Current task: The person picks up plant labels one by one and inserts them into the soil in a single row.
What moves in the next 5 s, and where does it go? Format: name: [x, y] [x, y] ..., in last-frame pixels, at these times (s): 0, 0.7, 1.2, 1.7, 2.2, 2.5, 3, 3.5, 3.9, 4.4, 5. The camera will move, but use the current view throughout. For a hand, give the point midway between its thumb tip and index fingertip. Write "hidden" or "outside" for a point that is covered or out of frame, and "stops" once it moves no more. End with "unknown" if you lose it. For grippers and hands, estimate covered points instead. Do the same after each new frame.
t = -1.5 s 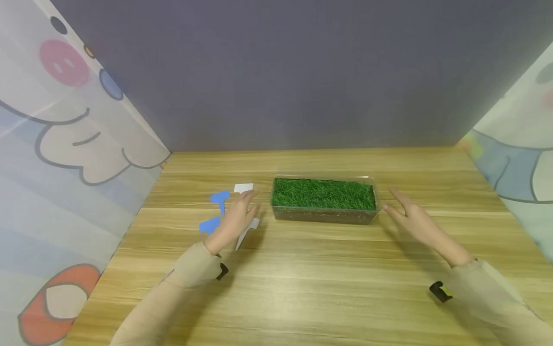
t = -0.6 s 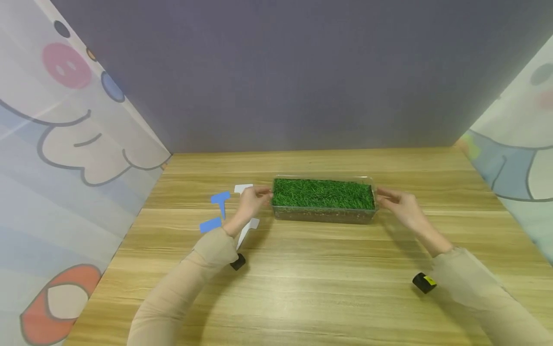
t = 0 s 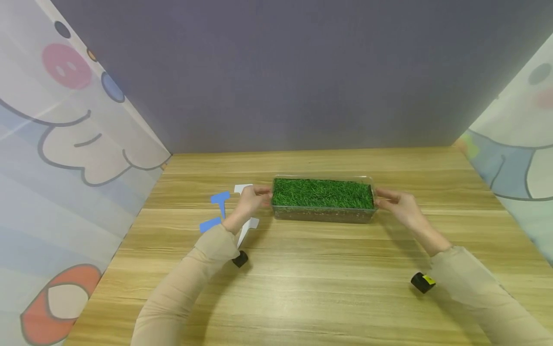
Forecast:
left hand: [269, 193] [269, 195] [269, 194] [269, 195] [270, 196] [269, 195] [264, 198] [256, 205] [254, 208] stops

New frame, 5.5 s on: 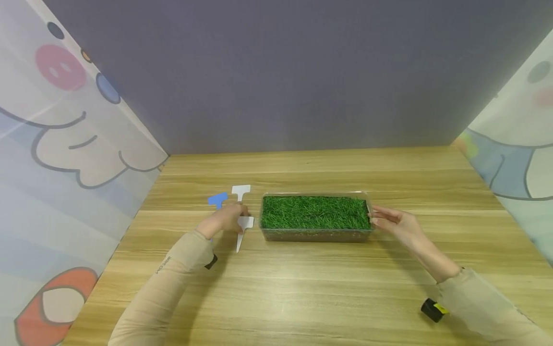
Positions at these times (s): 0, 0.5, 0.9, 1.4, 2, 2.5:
white T-shaped plant label: [244, 225] [240, 220] [240, 215] [239, 202] [264, 191] [297, 190]
left hand: [242, 228] [238, 219] [236, 212] [236, 199] [263, 186] [300, 185]

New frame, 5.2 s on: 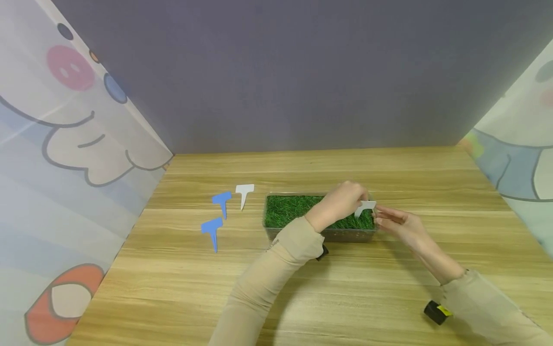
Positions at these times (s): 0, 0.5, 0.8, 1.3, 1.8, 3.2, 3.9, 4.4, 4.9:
left hand: [369, 206] [368, 205] [369, 205] [369, 205] [364, 204] [290, 214] [245, 217] [223, 222] [212, 224]

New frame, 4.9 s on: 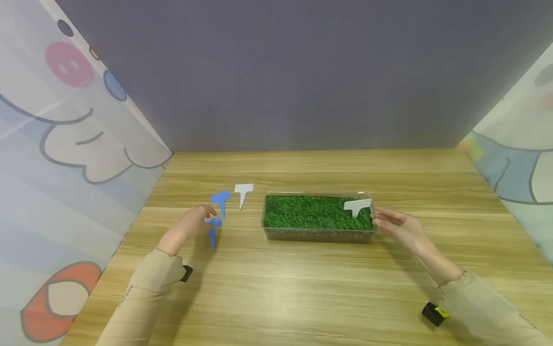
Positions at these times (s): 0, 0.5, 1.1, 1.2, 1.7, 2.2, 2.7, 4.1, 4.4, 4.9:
blue T-shaped plant label: [212, 228] [212, 228] [213, 225] [213, 226] [213, 224] [214, 224] [214, 224] [216, 221] [220, 219] [232, 210]
left hand: [211, 224] [207, 226] [209, 229] [209, 228] [210, 228] [208, 230] [207, 229] [209, 219] [213, 217] [226, 207]

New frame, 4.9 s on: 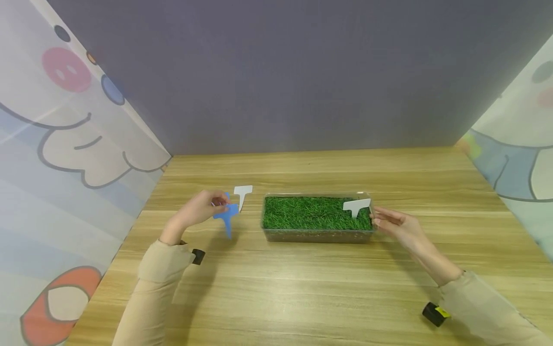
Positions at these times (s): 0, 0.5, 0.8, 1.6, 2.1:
blue T-shaped plant label: [226, 214] [240, 201] [252, 196] [288, 194] [305, 195]
left hand: [225, 209] [241, 196] [253, 190] [292, 187] [310, 189]

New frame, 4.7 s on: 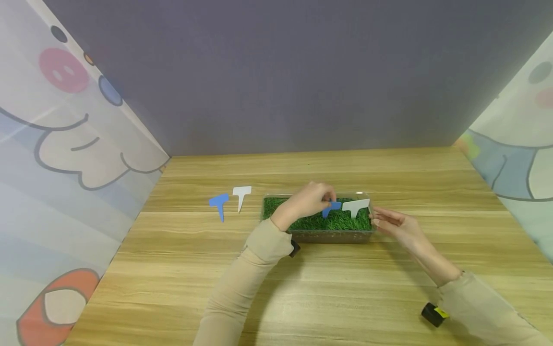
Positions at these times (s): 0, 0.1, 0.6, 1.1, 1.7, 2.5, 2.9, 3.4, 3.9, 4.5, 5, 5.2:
left hand: [335, 206] [335, 206] [335, 206] [335, 206] [336, 207] [331, 207] [317, 208] [294, 207] [266, 205] [239, 202] [225, 203] [222, 203]

